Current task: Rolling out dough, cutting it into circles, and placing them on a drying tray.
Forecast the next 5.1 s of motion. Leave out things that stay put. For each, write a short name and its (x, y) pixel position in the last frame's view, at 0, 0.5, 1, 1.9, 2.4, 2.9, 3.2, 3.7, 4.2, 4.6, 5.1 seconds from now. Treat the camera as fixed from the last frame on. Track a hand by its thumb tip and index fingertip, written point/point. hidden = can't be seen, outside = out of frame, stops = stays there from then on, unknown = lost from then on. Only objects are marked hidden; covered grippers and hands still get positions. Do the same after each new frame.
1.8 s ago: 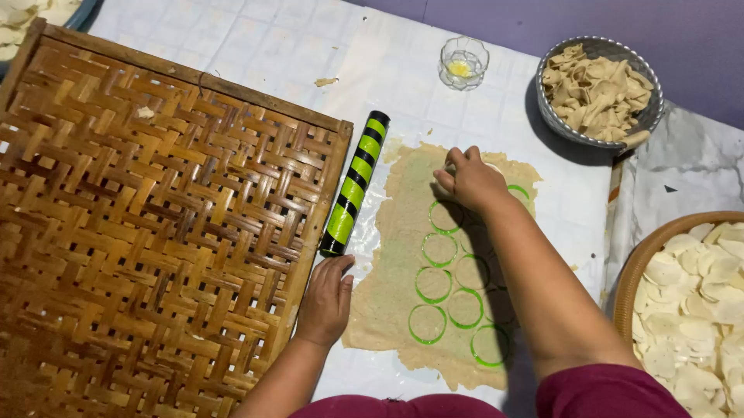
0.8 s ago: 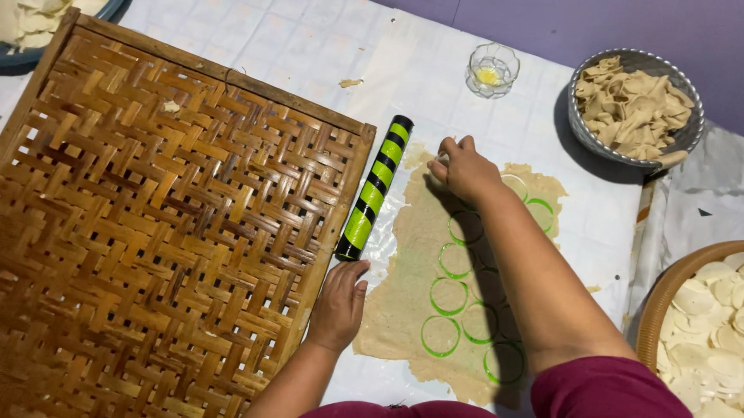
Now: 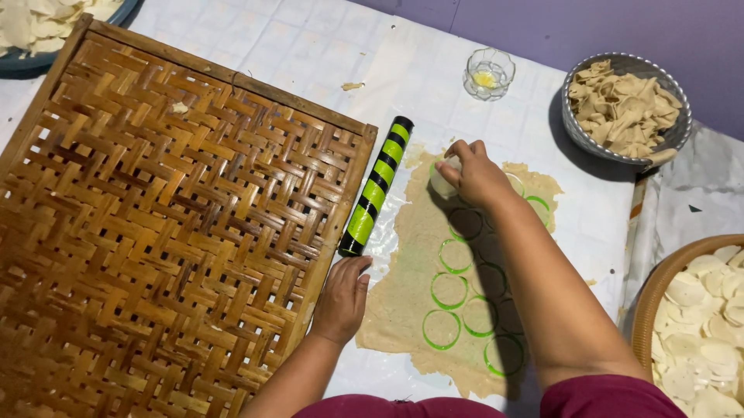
clear round dough cutter: (445, 178) (439, 188) (436, 188) (425, 215) (424, 245) (412, 247) (412, 247) (402, 289) (398, 285) (478, 304) hidden
right hand: (439, 164)/(451, 156) (424, 191)/(437, 183) (425, 189)/(437, 181) (410, 216)/(423, 211) (418, 229)/(427, 222) (399, 246)/(413, 239) (401, 245)/(414, 239) (394, 285)/(404, 273) (389, 285)/(400, 276) (469, 295)/(474, 282) (560, 385)/(579, 379)

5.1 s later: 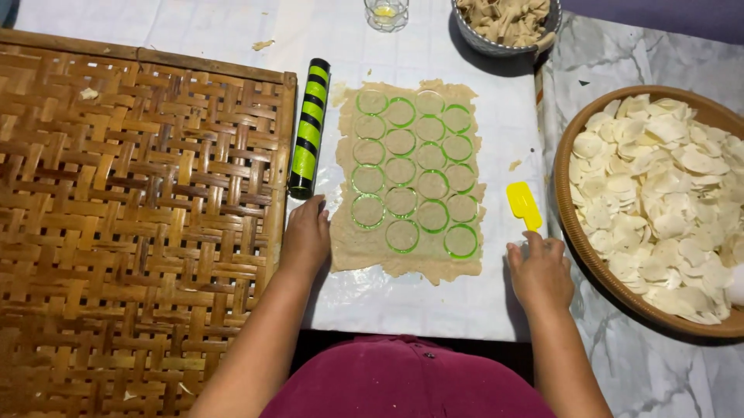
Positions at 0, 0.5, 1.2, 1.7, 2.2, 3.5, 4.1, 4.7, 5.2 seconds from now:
large dough scrap: (366, 255) (366, 255) (366, 255) (366, 255) (442, 264) (365, 248) (345, 240) (327, 231) (317, 220)
left hand: (326, 214)/(324, 199) (333, 235)/(321, 218) (337, 235)/(324, 219) (426, 274)/(424, 250) (440, 265)/(438, 254) (358, 265)/(355, 236) (319, 243)/(316, 223) (318, 238)/(310, 218) (325, 236)/(294, 205)
right hand: (510, 247)/(524, 239) (518, 226)/(542, 199) (485, 259)/(492, 262) (474, 266)/(492, 261) (451, 275)/(452, 276) (453, 276)/(450, 273) (454, 285)/(451, 277) (430, 267)/(426, 259) (324, 201)/(326, 196)

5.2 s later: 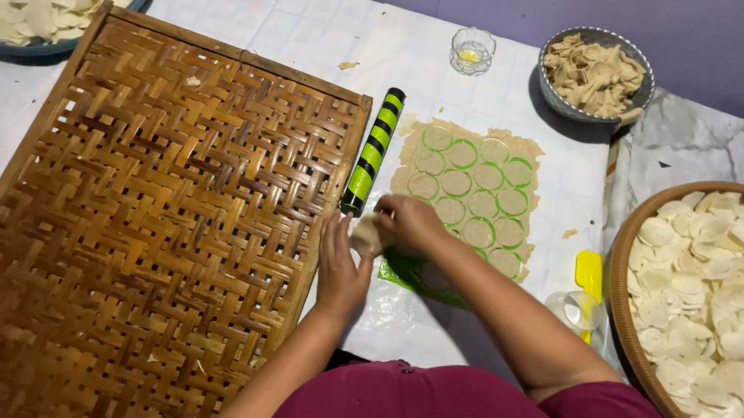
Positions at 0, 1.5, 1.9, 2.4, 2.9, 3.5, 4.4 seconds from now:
large dough scrap: (367, 235) (432, 83) (444, 79) (458, 86) (476, 94) (536, 98) (536, 98)
left hand: (372, 251)/(350, 216) (379, 253)/(363, 222) (378, 254)/(363, 222) (376, 253)/(364, 222) (375, 253)/(362, 221) (372, 251)/(365, 222) (376, 251)/(369, 225)
right hand: (377, 218)/(380, 214) (446, 70)/(446, 64) (428, 105)/(426, 96) (467, 91)/(474, 77) (492, 107)/(488, 102) (474, 125)/(463, 124) (570, 137)/(567, 141)

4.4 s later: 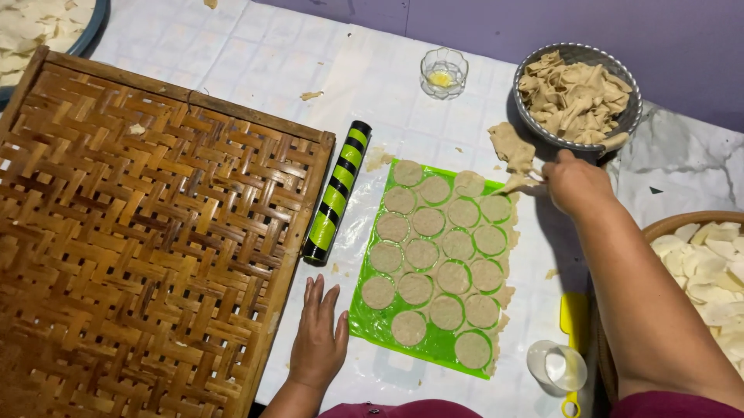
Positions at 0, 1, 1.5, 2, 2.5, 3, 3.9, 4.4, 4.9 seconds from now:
yellow plastic spatula: (573, 325) (573, 325) (573, 325) (573, 325) (573, 325) (573, 325) (573, 325) (573, 325) (577, 342)
small crumpled dough scrap: hidden (517, 229) (526, 247) (540, 248) stops
small crumpled dough scrap: hidden hidden (506, 291) (508, 289) (547, 269) stops
small crumpled dough scrap: hidden hidden hidden hidden (504, 306) (504, 297) (552, 295) stops
thin dough strip: hidden (496, 337) (496, 337) (496, 337) (496, 337) (496, 337) (493, 354) (489, 397) outside
right hand: (550, 182)/(548, 184) (521, 223)/(524, 207) (543, 246)/(548, 246) (511, 279)/(517, 287) (512, 288)/(517, 296) (511, 287)/(514, 285) (506, 316)/(502, 314) (510, 390)/(508, 391) (542, 412)/(543, 408)

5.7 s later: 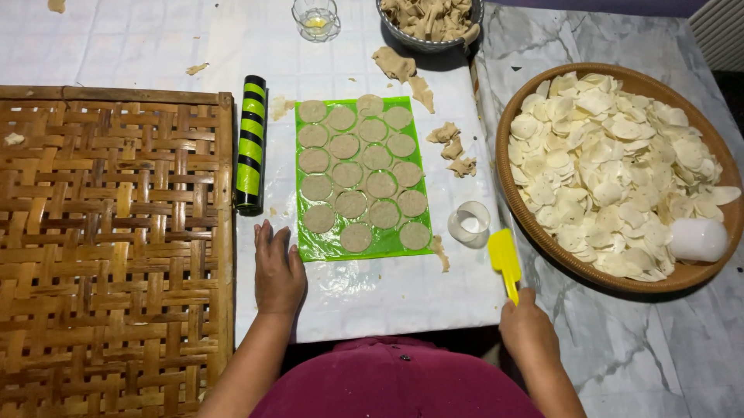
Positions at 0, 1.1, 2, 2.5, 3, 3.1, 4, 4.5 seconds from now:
yellow plastic spatula: (506, 260) (447, 271) (438, 263) (439, 252) (448, 250) (451, 248) (417, 253) (426, 261)
round dough circle: (415, 236) (415, 236) (415, 236) (415, 235) (422, 237) (422, 234) (195, 132) (219, 112)
left hand: (293, 251)/(287, 232) (295, 252)/(288, 231) (294, 251)/(288, 231) (394, 267)/(389, 239) (416, 247)/(418, 238) (416, 241)/(415, 235) (179, 126)/(185, 122) (210, 106)/(209, 105)
right hand: (511, 303)/(520, 304) (477, 305)/(470, 282) (467, 296)/(459, 274) (469, 291)/(460, 264) (473, 293)/(466, 268) (475, 289)/(469, 268) (457, 288)/(446, 270) (469, 295)/(462, 279)

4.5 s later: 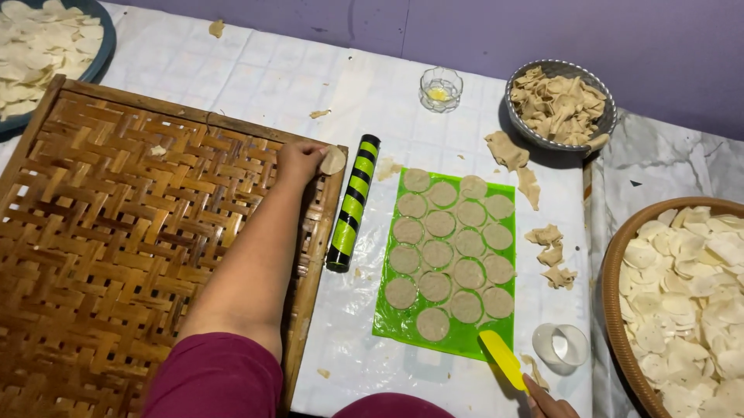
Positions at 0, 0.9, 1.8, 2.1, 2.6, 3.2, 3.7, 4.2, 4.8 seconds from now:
yellow plastic spatula: (505, 361) (503, 356) (507, 321) (519, 317) (473, 311) (472, 314) (492, 308) (506, 298) (516, 275)
round dough circle: (498, 302) (498, 302) (489, 296) (501, 289) (444, 289) (320, 205) (312, 184) stops
round dough circle: (498, 268) (498, 268) (498, 268) (498, 268) (498, 268) (498, 268) (498, 268) (498, 268) (502, 248)
left hand: (324, 154)/(323, 152) (309, 151)/(306, 154) (400, 279)/(401, 250) (443, 283)/(445, 270) (437, 277)/(438, 276) (314, 197)/(314, 191) (303, 178)/(305, 178) (299, 176)/(288, 161) (420, 245)/(425, 237)
right hand: (532, 398)/(527, 378) (532, 404)/(527, 381) (523, 361)/(523, 341) (537, 365)/(534, 339) (506, 360)/(494, 327) (503, 363)/(494, 331) (517, 357)/(512, 329) (525, 342)/(525, 316) (532, 312)/(531, 291)

